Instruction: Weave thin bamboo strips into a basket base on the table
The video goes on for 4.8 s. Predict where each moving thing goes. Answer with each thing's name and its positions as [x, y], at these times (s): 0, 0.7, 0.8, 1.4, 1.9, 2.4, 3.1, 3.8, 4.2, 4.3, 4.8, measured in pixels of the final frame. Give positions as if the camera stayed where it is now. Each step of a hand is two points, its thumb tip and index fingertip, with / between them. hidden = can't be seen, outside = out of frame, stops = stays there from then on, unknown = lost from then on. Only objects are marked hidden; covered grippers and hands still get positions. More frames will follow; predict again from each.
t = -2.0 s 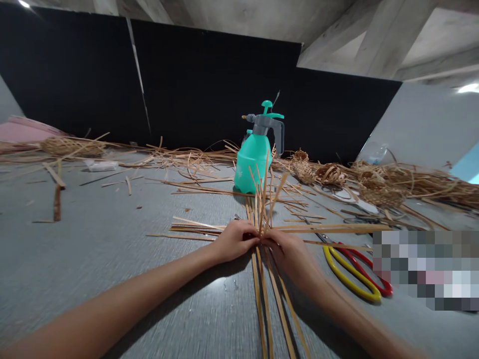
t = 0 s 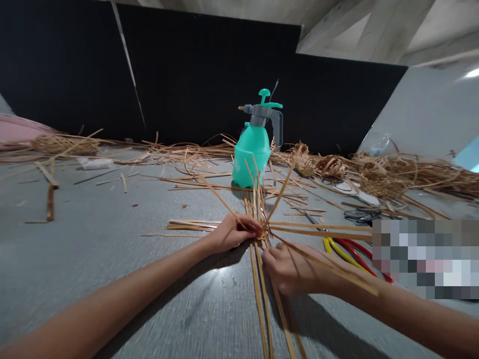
left hand: [258, 237]/[265, 236] [258, 238]/[263, 237] [259, 238]/[263, 237] [262, 237]/[262, 235] [264, 237]/[262, 235] [260, 226]/[257, 232] [260, 229]/[259, 231] [264, 239]/[263, 238] stops
right hand: [276, 266]/[275, 276] [272, 241]/[266, 246] [270, 236]/[266, 241] [266, 238]/[257, 237] [264, 234]/[256, 240] [264, 230]/[258, 235] [265, 234]/[259, 234] [267, 236]/[259, 235] [261, 236]/[256, 237] stops

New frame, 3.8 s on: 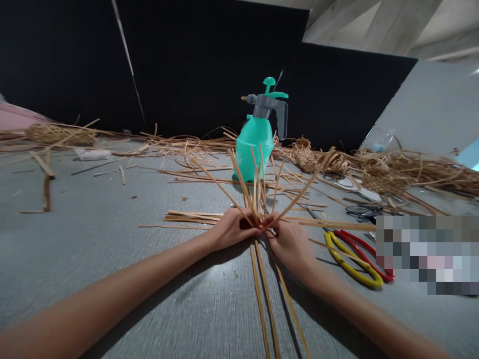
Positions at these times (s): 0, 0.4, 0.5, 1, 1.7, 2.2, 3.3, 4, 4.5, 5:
left hand: [265, 233]/[264, 232] [262, 228]/[262, 232] [261, 228]/[263, 230] [263, 231]/[263, 231] [265, 235]/[262, 234] [263, 232]/[261, 231] [267, 230]/[264, 228] [267, 228]/[264, 230] [265, 221]/[262, 229] [265, 223]/[266, 229]

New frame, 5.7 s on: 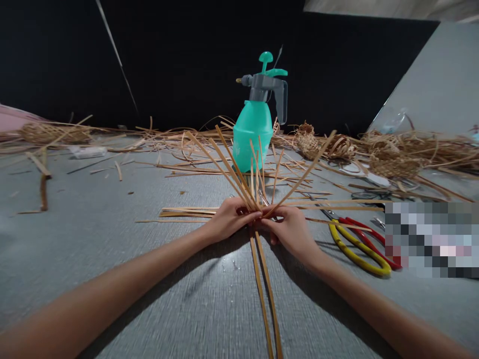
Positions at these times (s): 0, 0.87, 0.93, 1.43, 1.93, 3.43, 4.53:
left hand: [262, 216]/[265, 218] [262, 217]/[256, 216] [260, 218]/[255, 217] [257, 233]/[257, 234] [262, 222]/[253, 224] [259, 211]/[258, 214] [263, 215]/[268, 213]

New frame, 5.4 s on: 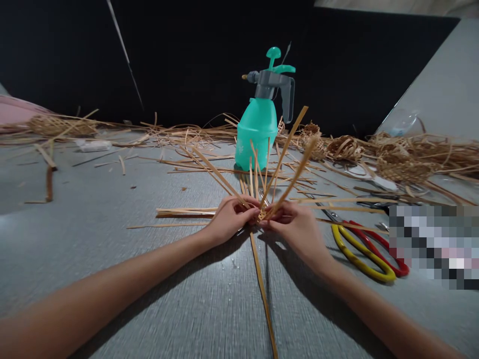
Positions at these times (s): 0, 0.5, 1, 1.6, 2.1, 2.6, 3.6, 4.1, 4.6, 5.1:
left hand: [260, 212]/[262, 210] [262, 213]/[267, 216] [262, 214]/[265, 212] [264, 218]/[269, 219] [266, 216]/[264, 205] [260, 209]/[260, 209] stops
right hand: [261, 221]/[263, 215] [262, 217]/[265, 217] [263, 212]/[262, 215] [265, 209]/[268, 213] [262, 216]/[262, 225] [267, 215]/[260, 216] [265, 224]/[265, 220] [265, 224]/[264, 227] [265, 225]/[261, 221] [265, 223]/[261, 220]

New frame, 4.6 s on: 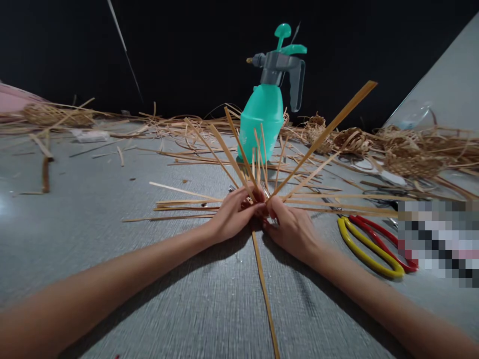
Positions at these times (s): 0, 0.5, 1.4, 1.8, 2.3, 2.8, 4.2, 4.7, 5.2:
woven bamboo strip basket base: [262, 207] [262, 206] [262, 206] [263, 206] [263, 206] [261, 207] [253, 209] [257, 209] [253, 210]
right hand: [269, 219]/[265, 214] [269, 217]/[264, 213] [277, 206]/[262, 200] [275, 208]/[268, 203] [281, 207]/[278, 201] [263, 211]/[260, 199] [261, 213]/[259, 218] stops

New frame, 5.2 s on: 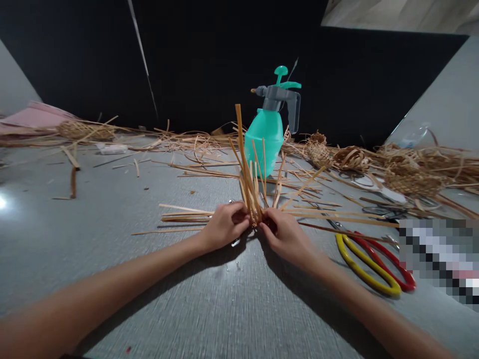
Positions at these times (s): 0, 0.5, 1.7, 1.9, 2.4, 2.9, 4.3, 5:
left hand: [251, 220]/[249, 224] [253, 212]/[250, 213] [258, 223]/[254, 226] [260, 225]/[255, 227] [256, 224]/[257, 223] [257, 225]/[265, 223] [260, 216]/[261, 222] [259, 224]/[260, 225]
right hand: [263, 225]/[262, 229] [262, 226]/[259, 231] [260, 224]/[256, 226] [261, 224]/[256, 226] [260, 223]/[257, 228] [261, 224]/[257, 226] [265, 222]/[265, 213] [263, 226]/[263, 228]

